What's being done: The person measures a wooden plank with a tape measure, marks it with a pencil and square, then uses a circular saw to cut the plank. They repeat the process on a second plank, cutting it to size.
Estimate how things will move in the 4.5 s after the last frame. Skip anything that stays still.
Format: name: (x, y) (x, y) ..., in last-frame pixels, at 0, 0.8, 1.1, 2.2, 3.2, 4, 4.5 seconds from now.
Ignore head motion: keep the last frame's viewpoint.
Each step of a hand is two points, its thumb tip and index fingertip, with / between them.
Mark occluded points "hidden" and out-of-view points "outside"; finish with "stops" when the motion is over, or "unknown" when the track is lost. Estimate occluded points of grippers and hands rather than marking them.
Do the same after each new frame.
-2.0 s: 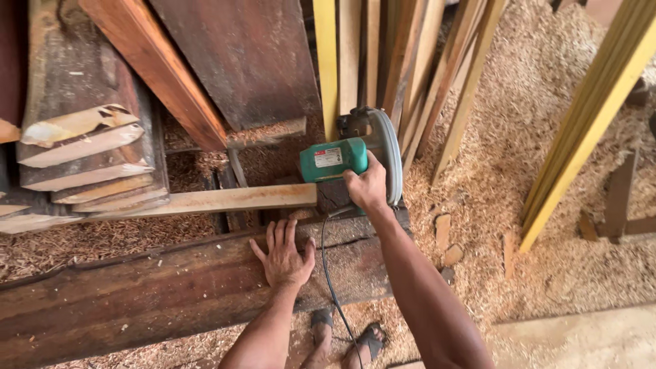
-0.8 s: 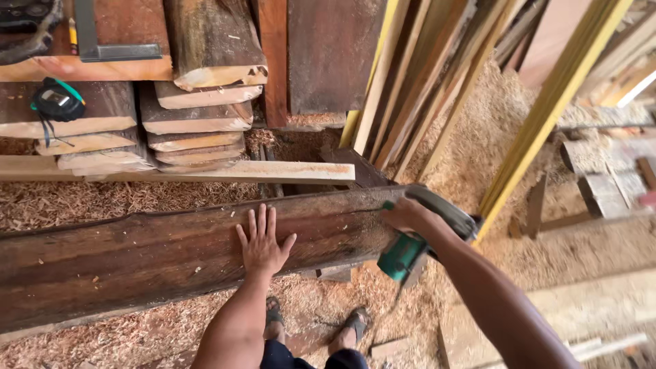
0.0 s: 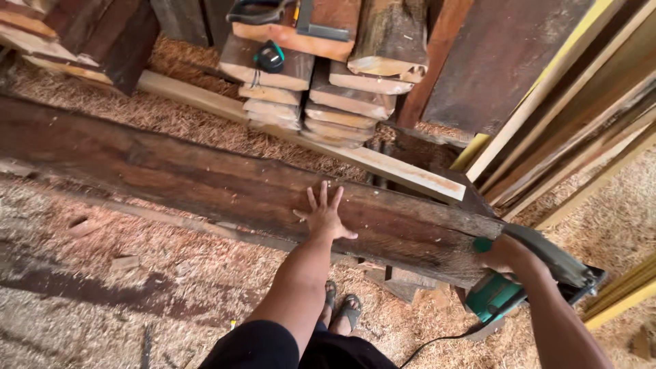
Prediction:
green circular saw: (525, 277) (492, 270) (437, 248) (274, 196) (269, 183) (272, 183) (301, 188)
left hand: (356, 240)/(340, 186) (358, 239)/(341, 187) (323, 226)/(305, 182) (232, 185)/(215, 160) stops
right hand: (481, 261)/(492, 267) (446, 251)/(461, 262) (398, 236)/(410, 237) (235, 195)/(245, 187) (230, 178)/(246, 181) (233, 179)/(248, 176) (276, 188)/(286, 182)

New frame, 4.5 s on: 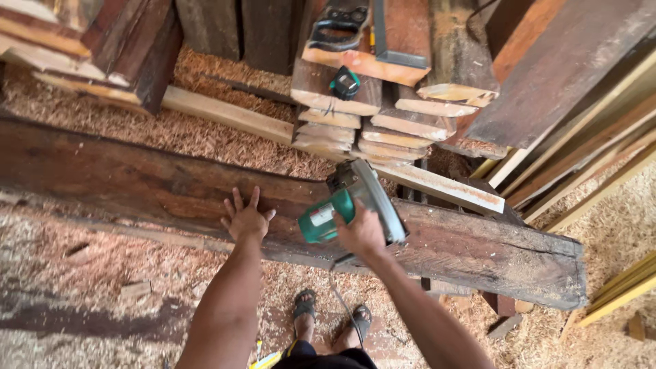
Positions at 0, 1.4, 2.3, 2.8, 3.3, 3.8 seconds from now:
green circular saw: (354, 210) (349, 220) stops
hand saw with black handle: (343, 15) (343, 15) (341, 1) (368, 0) (472, 125) outside
left hand: (276, 211)/(256, 184) (297, 208)/(284, 187) (337, 234)/(333, 208) (319, 213)/(321, 192) (361, 182)/(353, 150) (525, 266)/(512, 226)
right hand: (339, 215)/(345, 208) (356, 93)/(355, 97) (359, 35)/(349, 48) (392, 55)/(377, 61) (457, 198)/(441, 196) (612, 327)/(608, 323)

